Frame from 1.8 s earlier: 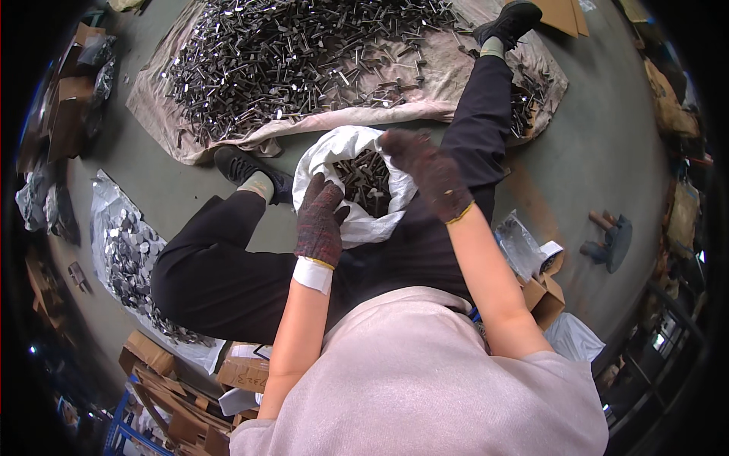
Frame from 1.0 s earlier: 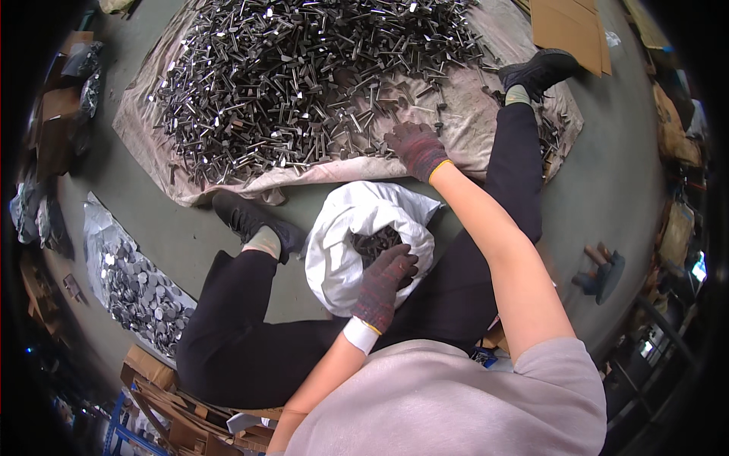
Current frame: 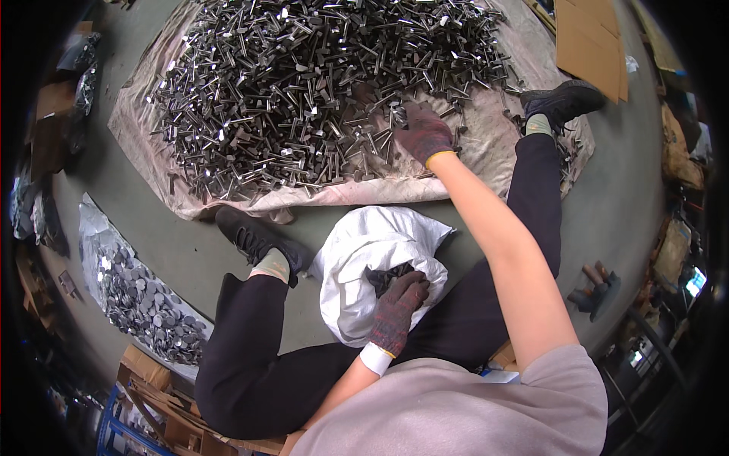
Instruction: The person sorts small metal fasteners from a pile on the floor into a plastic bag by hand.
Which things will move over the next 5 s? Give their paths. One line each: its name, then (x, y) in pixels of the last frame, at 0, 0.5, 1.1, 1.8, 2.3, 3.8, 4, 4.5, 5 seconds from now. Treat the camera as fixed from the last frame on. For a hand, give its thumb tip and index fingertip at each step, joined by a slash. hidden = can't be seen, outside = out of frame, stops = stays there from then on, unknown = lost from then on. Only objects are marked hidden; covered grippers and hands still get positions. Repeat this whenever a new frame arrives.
handful of metal T-shaped fasteners: (408, 117) (402, 110) (433, 134) (416, 167) (413, 190) (398, 315) (401, 307) (408, 315) (394, 331)
left hand: (417, 286)/(421, 274) (412, 283)/(418, 274) (394, 260)/(401, 243) (381, 136)/(410, 113) (442, 181)/(440, 143) (383, 293)/(437, 264) (380, 292)/(438, 257) (365, 298)/(425, 264) (373, 298)/(432, 289)
right hand: (394, 132)/(406, 114) (384, 121)/(402, 101) (429, 131)/(430, 123) (478, 184)/(489, 153) (442, 222)/(463, 187) (430, 352)/(430, 348) (423, 347)/(423, 352) (425, 372)/(431, 373) (422, 352)/(436, 349)

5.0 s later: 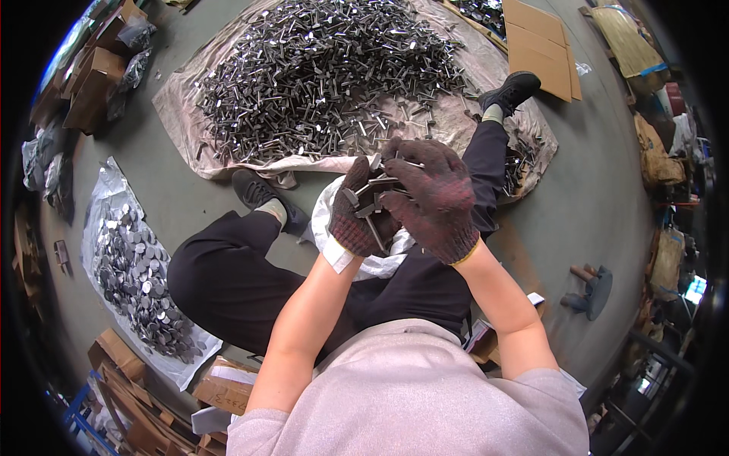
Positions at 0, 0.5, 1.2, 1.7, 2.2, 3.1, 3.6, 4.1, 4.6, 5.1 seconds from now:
handful of metal T-shaped fasteners: (371, 198) (376, 191) (375, 193) (378, 193) (377, 199) (406, 202) (400, 214) (402, 216) hidden hidden
left hand: (355, 160)/(396, 152) (353, 157)/(389, 136) (339, 155)/(392, 140) (340, 161)/(390, 140) (349, 156)/(387, 145) (335, 184)/(341, 174) (376, 200)/(376, 186) (354, 192)/(346, 183) (332, 191)/(332, 186) (393, 222)/(398, 226)
right hand: (393, 194)/(399, 164) (435, 171)/(434, 159) (407, 213)/(404, 198) (431, 211)/(428, 198) (380, 155)/(398, 134) (455, 174)/(398, 159) (447, 185)/(387, 176) (449, 185)/(393, 177) (420, 168)/(411, 173) (418, 160)/(420, 140)

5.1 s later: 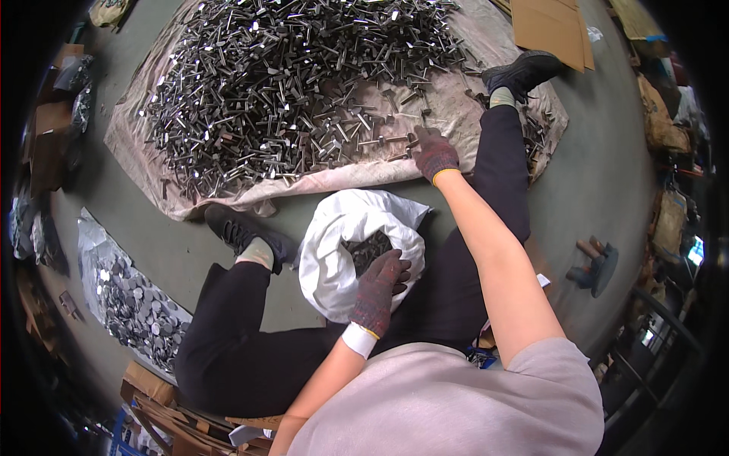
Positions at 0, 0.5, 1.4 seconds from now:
right hand: (416, 155)/(417, 129) (379, 128)/(391, 112) (327, 153)/(334, 132)

